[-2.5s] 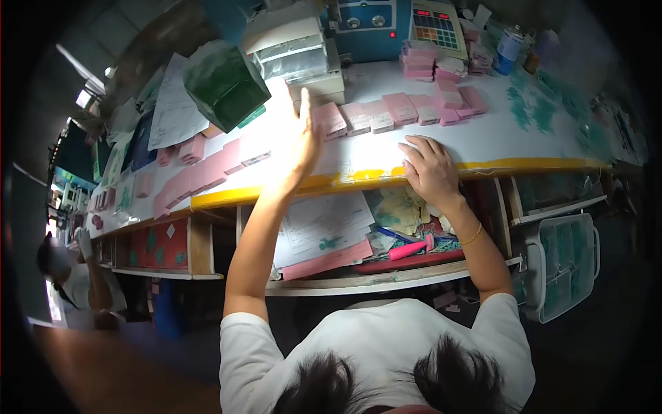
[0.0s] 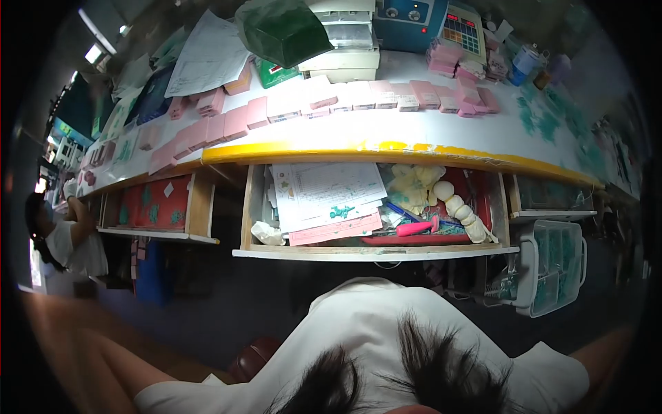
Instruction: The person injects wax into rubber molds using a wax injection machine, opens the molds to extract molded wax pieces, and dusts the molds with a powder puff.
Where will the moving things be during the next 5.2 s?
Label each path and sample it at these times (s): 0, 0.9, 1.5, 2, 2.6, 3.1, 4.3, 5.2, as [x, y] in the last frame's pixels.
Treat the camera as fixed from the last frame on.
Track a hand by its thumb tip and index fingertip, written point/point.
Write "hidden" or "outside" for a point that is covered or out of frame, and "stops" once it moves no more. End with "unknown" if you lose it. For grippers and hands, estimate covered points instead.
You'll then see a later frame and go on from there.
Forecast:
pink rubber mold half: [488, 98] [488, 98] [497, 123] [440, 134] [440, 134] [440, 134] [402, 135] [404, 125]
pink rubber mold half: [488, 106] [488, 106] [497, 131] [436, 141] [436, 141] [436, 141] [399, 147] [403, 146]
white cloth powder puff: [459, 210] [459, 210] [459, 210] [459, 210] [515, 162] [514, 102] [462, 209] [462, 209]

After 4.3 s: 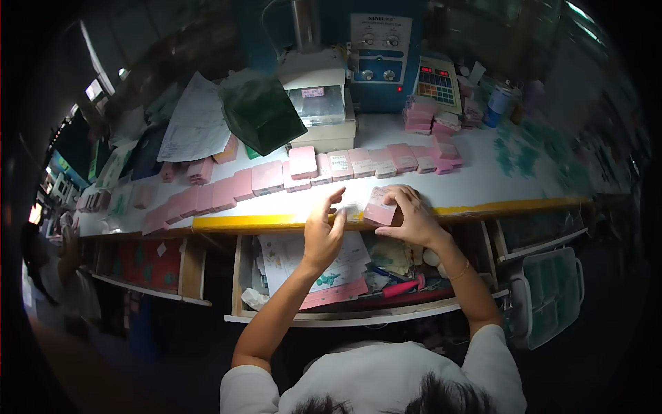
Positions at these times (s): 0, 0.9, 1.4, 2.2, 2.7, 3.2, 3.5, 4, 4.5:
pink rubber mold half: [381, 203] [383, 193] [407, 185] stops
pink rubber mold half: [379, 214] [382, 213] [368, 224] [344, 241] [338, 247] [338, 251] [338, 245] [333, 205] [333, 205]
green molded wax piece: hidden [380, 207] [369, 223] [342, 240] [336, 243] [336, 248] [349, 248] [360, 229] [352, 233]
left hand: [346, 210]/[345, 188] [363, 232]/[377, 215] [357, 227]/[371, 240] [328, 221]/[359, 209] [322, 213]/[350, 227] [325, 218]/[341, 236] [330, 215]/[348, 219] [357, 240]/[351, 233] [352, 238]/[352, 229]
right hand: [381, 230]/[390, 201] [390, 182]/[392, 181] [373, 241]/[377, 193] [369, 236]/[363, 229] [349, 248]/[351, 244] [344, 250]/[349, 249] [355, 252]/[359, 254] [369, 230]/[372, 230] [360, 235]/[364, 233]

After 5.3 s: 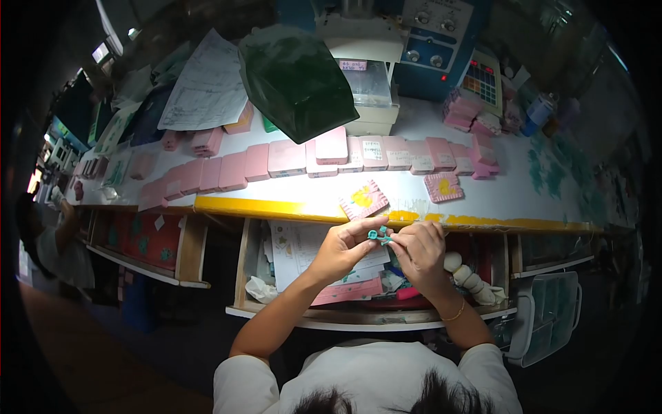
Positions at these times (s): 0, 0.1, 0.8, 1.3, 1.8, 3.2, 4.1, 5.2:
pink rubber mold half: [363, 200] [363, 200] [363, 200] [363, 200] [363, 200] [366, 199] [379, 235] hidden
left hand: [376, 244]/[388, 217] [376, 244]/[388, 218] [372, 247]/[387, 223] [381, 249]/[389, 220] [382, 251]/[390, 223] [366, 213]/[377, 189] [372, 221]/[398, 206] [420, 188]/[422, 170]

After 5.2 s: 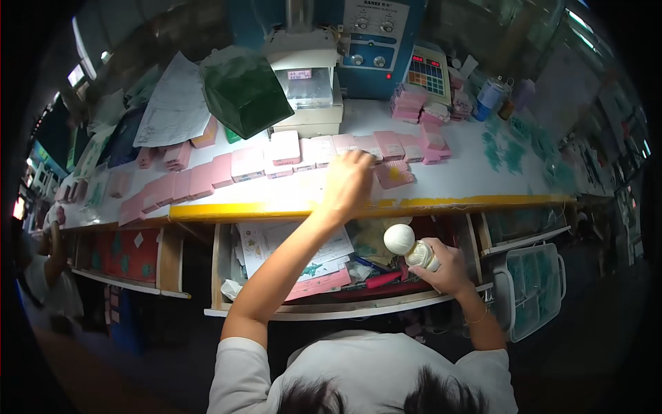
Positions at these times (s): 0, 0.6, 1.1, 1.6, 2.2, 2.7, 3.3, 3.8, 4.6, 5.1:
pink rubber mold half: [394, 174] [386, 214] [378, 249] [333, 214] [365, 181] [380, 186] [394, 169] [379, 187] [375, 183] [358, 220]
pink rubber mold half: hidden [342, 186] [342, 186] [342, 186] [367, 189] [381, 194] [378, 189] [379, 194] [375, 192] [358, 229]
white cloth powder puff: [416, 249] [479, 238] [419, 264] [422, 259] [425, 254] stops
clear plastic plate: [305, 89] [305, 89] [305, 89] [305, 89] [305, 89] [305, 89] [305, 89] [305, 89] [270, 242] [336, 228]
left hand: [370, 176]/[370, 160] [413, 215]/[421, 216] [376, 226]/[386, 238] [321, 220]/[327, 195] [363, 194]/[362, 174] [141, 184]/[131, 177] [154, 192]/[144, 188] [284, 102]/[294, 106] [256, 273]/[270, 281] [326, 262]/[337, 256]
right hand: [412, 270]/[423, 244] [455, 268]/[476, 233] [420, 281]/[438, 257] [383, 231]/[388, 208] [369, 194]/[377, 176] [380, 197]/[389, 177] [391, 183]/[396, 169] [382, 209]/[393, 182] [377, 207]/[390, 183] [367, 230]/[376, 211]

